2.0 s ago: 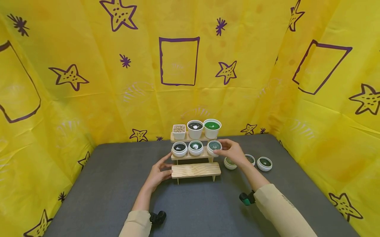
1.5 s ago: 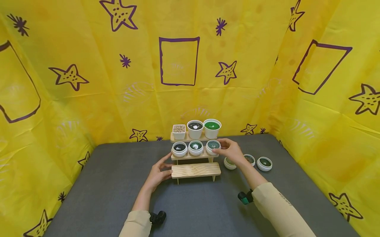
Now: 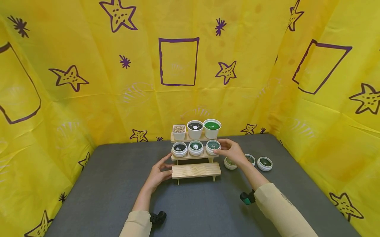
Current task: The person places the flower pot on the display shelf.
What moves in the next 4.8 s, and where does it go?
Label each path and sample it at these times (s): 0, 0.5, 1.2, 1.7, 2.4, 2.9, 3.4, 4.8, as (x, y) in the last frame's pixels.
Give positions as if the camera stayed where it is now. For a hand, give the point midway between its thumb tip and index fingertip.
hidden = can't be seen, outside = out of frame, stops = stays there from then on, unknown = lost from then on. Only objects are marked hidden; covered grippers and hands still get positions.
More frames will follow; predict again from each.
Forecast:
round white pot with dark green top: (265, 164) (265, 164) (265, 164) (265, 164) (265, 163) (265, 164) (265, 163) (258, 155)
right hand: (214, 147) (229, 149) (254, 150) (265, 152) (265, 161) (264, 163) (265, 163) (257, 153)

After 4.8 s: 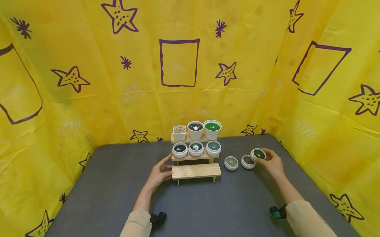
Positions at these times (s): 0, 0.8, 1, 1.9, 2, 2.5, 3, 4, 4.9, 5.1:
round white pot with dark green top: (258, 155) (243, 156) (238, 157) (221, 165) (219, 166) (205, 168) (192, 170) (181, 168) stops
right hand: (257, 154) (241, 155) (236, 156) (218, 165) (216, 166) (202, 169) (188, 170) (177, 169) (179, 169) (181, 169)

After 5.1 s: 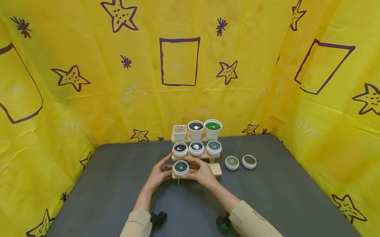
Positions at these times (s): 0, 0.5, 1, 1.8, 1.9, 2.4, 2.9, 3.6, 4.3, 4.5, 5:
right hand: (182, 169) (193, 169) (207, 169) (234, 161) (238, 159) (253, 157) (251, 160) (249, 161) (250, 162) (251, 161) (253, 157)

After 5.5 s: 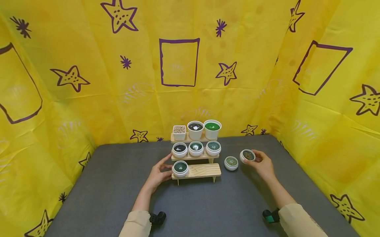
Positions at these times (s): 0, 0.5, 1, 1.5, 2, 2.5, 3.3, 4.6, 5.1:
round white pot with brown-centered top: (248, 157) (238, 157) (232, 160) (223, 164) (210, 170) (200, 169) (198, 167) stops
right hand: (247, 156) (238, 157) (230, 160) (222, 164) (207, 171) (197, 170) (195, 167) (210, 167) (221, 164)

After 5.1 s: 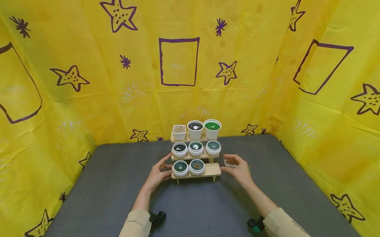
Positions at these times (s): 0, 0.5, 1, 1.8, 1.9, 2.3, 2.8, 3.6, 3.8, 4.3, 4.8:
round white pot with light green top: (230, 163) (230, 163) (230, 163) (231, 163) (231, 163) (231, 163) (233, 163) (230, 164) (228, 164) (221, 166) (215, 166)
right hand: (221, 163) (231, 160) (233, 160) (231, 163) (231, 163) (231, 163) (233, 163) (230, 164) (228, 164) (221, 166) (215, 166)

